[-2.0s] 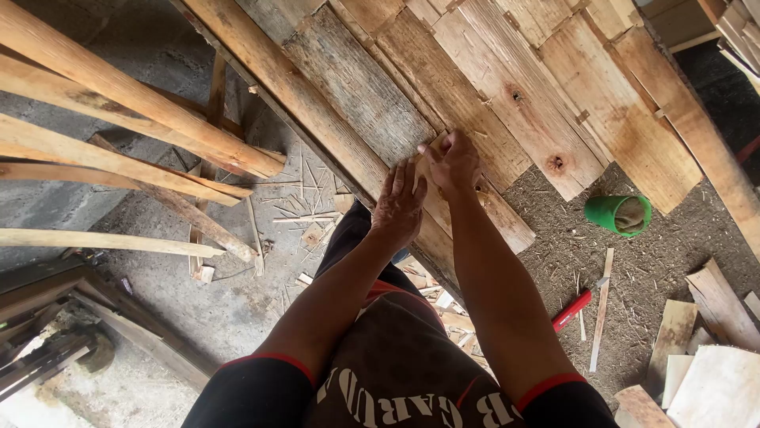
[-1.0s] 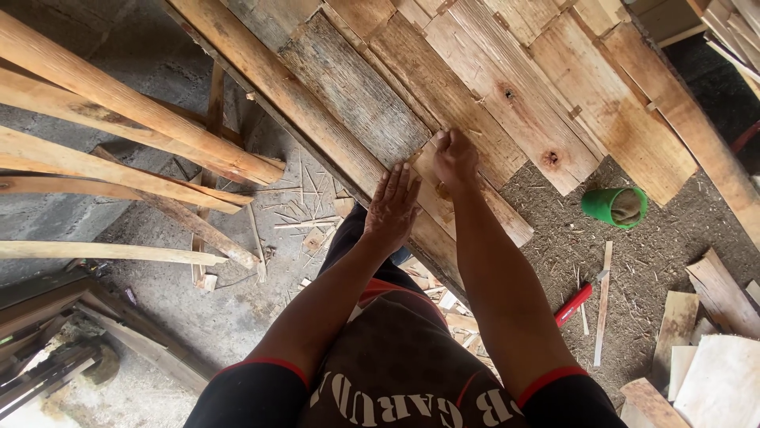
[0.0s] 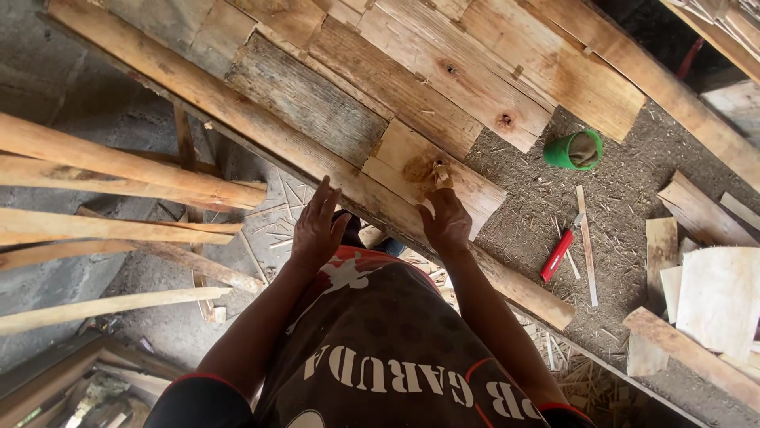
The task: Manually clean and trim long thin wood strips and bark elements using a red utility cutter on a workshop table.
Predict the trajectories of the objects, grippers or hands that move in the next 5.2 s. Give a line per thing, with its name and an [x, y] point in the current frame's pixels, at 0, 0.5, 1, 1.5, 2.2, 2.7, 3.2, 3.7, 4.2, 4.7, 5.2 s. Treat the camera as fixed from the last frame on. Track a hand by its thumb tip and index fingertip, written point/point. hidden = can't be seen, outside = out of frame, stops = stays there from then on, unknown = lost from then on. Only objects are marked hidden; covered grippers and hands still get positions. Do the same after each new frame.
small strip of brown paper tape: hidden [437, 184] [448, 212] [485, 214] [549, 194] [562, 187] [558, 181] [569, 165] [564, 167] [557, 172] [570, 171]
left hand: [347, 217]/[338, 190] [386, 215]/[385, 207] [452, 208]/[446, 206] [486, 209]/[488, 209] [543, 184]/[542, 179] [566, 173]/[564, 173] [551, 176]/[549, 173] [571, 158]/[584, 156] [565, 162]/[553, 132] [562, 164]/[529, 150] [567, 163]/[565, 146]
right hand: [419, 206]/[427, 195] [425, 203]/[426, 202] [460, 204]/[457, 207] [501, 217]/[499, 217] [556, 200]/[565, 194] [571, 196]/[572, 189] [575, 187]/[566, 185] [572, 173]/[570, 170] [566, 170]/[583, 176] [563, 177]/[578, 180] [577, 180]/[593, 179]

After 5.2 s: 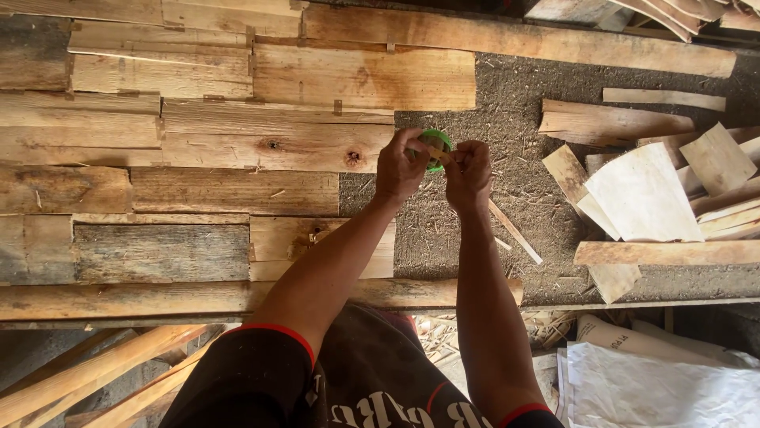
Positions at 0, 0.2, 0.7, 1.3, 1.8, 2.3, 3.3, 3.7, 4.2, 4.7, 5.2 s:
small strip of brown paper tape: [437, 153] [434, 154] [423, 143] [384, 159] [297, 234] [230, 247] [207, 235] [209, 232] [212, 228] [209, 226] [205, 233]
left hand: [429, 149]/[419, 132] [430, 151]/[420, 132] [422, 138]/[416, 124] [385, 161]/[380, 156] [307, 220]/[306, 219] [238, 253]/[240, 247] [246, 250]/[235, 226] [247, 250]/[232, 223] [246, 249]/[232, 223] [244, 249]/[232, 224] [238, 251]/[234, 225]
right hand: [447, 157]/[459, 148] [445, 156]/[457, 149] [435, 179]/[434, 142] [423, 173]/[424, 151] [313, 220]/[318, 218] [261, 224]/[263, 221] [239, 214]/[245, 208] [241, 206]/[247, 202] [243, 200]/[249, 194] [241, 207]/[251, 194] [292, 169]/[287, 170]

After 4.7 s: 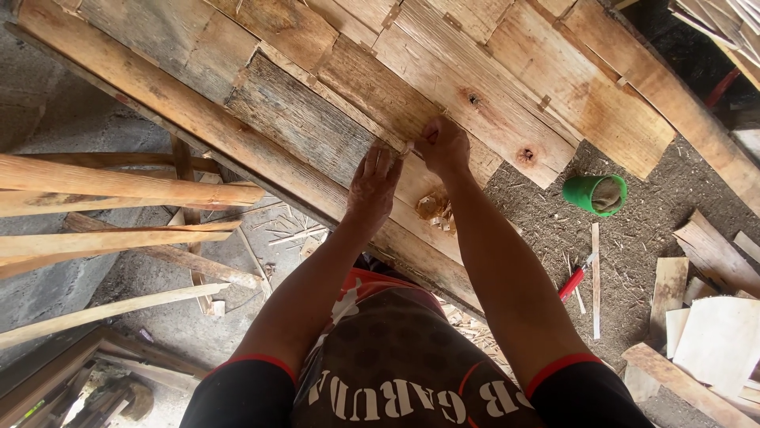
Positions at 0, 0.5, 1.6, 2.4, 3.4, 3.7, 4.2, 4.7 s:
small strip of brown paper tape: [407, 149] [414, 158] hidden hidden [418, 193] stops
left hand: [387, 181]/[398, 154] [385, 180]/[399, 157] [415, 177]/[407, 132] [416, 176]/[401, 128] [395, 249]/[379, 205] [380, 241]/[354, 200] [352, 198]/[325, 156] [331, 178]/[289, 144]
right hand: [410, 144]/[426, 139] [485, 145]/[479, 143] [499, 258]/[512, 249] [497, 257]/[506, 246] [539, 299]/[561, 293] [528, 291]/[549, 281] [510, 300]/[529, 288] [495, 305]/[517, 296]

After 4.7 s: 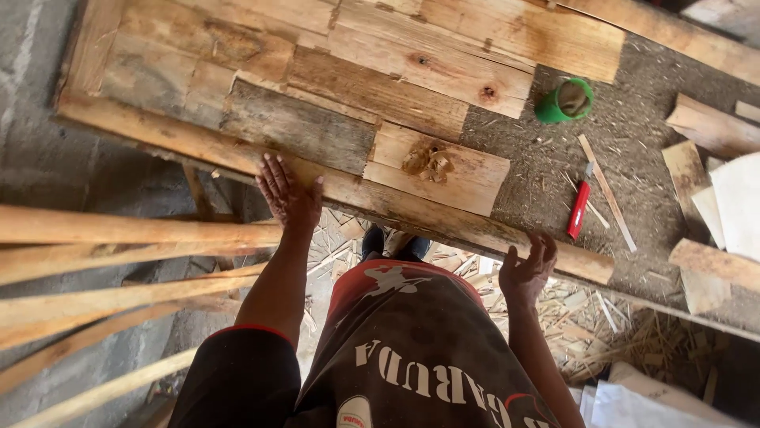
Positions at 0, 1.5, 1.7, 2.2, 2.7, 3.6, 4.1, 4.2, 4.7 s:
long orange-brown wood strip: [722, 266] [722, 266] [722, 266] [722, 266] [722, 266] outside outside outside outside
wide pale veneer sheet: [739, 204] [739, 204] [739, 204] [739, 204] [739, 204] [739, 204] outside outside outside
left hand: [321, 175]/[277, 156] [550, 266]/[548, 232] [546, 266]/[548, 229] [557, 277]/[560, 234] [583, 258]/[575, 218] [586, 272]/[583, 230] [595, 270]/[594, 237] [603, 270]/[600, 242] [601, 262]/[586, 257]
right hand: [514, 249]/[529, 231] [658, 296]/[734, 293] [660, 297]/[738, 292] [682, 275]/[749, 271] [614, 250]/[617, 223] [726, 272]/[728, 243] [733, 269]/[729, 256] [735, 276]/[729, 256] [628, 273]/[635, 249]

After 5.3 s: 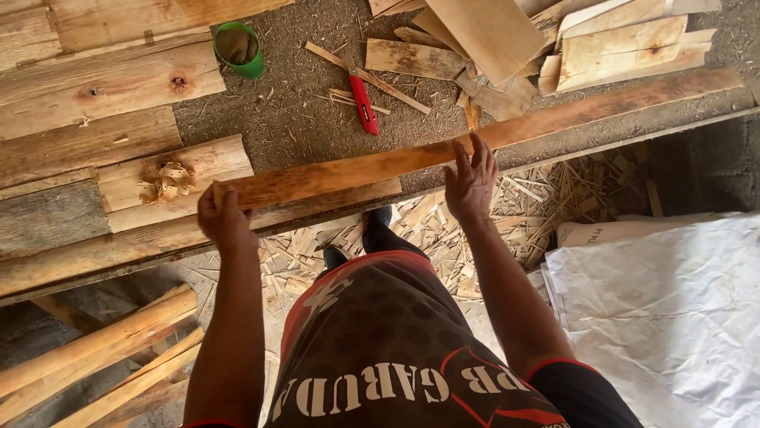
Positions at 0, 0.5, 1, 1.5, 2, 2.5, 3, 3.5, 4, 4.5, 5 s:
red utility cutter: [362, 101] [362, 101] [362, 101] [362, 101] [362, 101] [362, 101] [366, 102] [383, 86] [455, 195] [456, 218] [433, 174]
long orange-brown wood strip: [475, 143] [471, 146] [468, 145] [445, 143] [418, 146] [413, 152] [407, 159] [400, 163] [411, 159] [406, 148] [406, 148]
left hand: [231, 188]/[219, 184] [202, 199]/[188, 195] [192, 194]/[181, 190] [157, 187]/[137, 189] [137, 196]/[129, 187] [147, 214]/[139, 206] [155, 223]/[146, 215] [158, 219]/[148, 210] [165, 213]/[148, 204] [168, 198]/[139, 197] [365, 172]/[358, 170]
right hand: [445, 168]/[455, 139] [451, 146]/[448, 143] [463, 148]/[470, 135] [460, 151]/[465, 147] [428, 167]/[429, 132] [410, 174]/[410, 136] [362, 127]/[379, 102] [386, 102]/[391, 97] [449, 210]/[457, 207] [444, 234]/[454, 232] [441, 197]/[438, 168]

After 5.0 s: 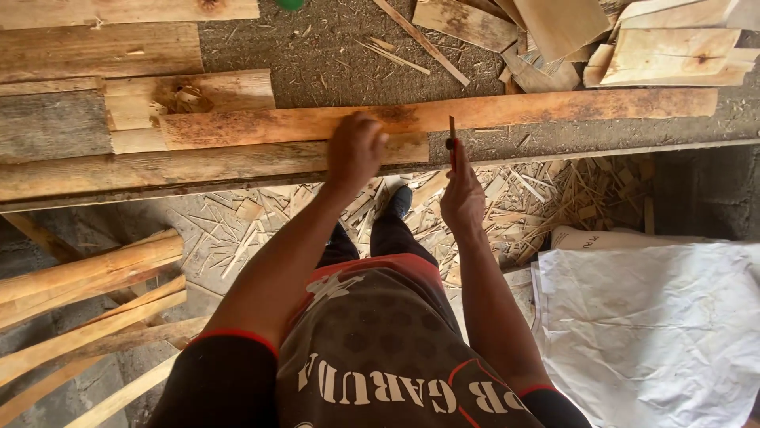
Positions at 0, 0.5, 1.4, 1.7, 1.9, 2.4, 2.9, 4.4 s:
red utility cutter: [454, 149] [447, 127] [447, 126] [446, 128] [446, 130] [448, 140] [444, 153] [446, 122]
left hand: [386, 133]/[378, 130] [425, 135]/[424, 117] [422, 138]/[417, 145] [424, 133]/[419, 141] [424, 131]/[421, 128] [426, 133]/[420, 142] stops
right hand: [458, 173]/[462, 141] [446, 156]/[453, 128] [451, 156]/[448, 127] [451, 159]/[449, 131] [450, 159]/[448, 132] [454, 170]/[450, 145] [447, 187]/[447, 158] [451, 149]/[447, 125]

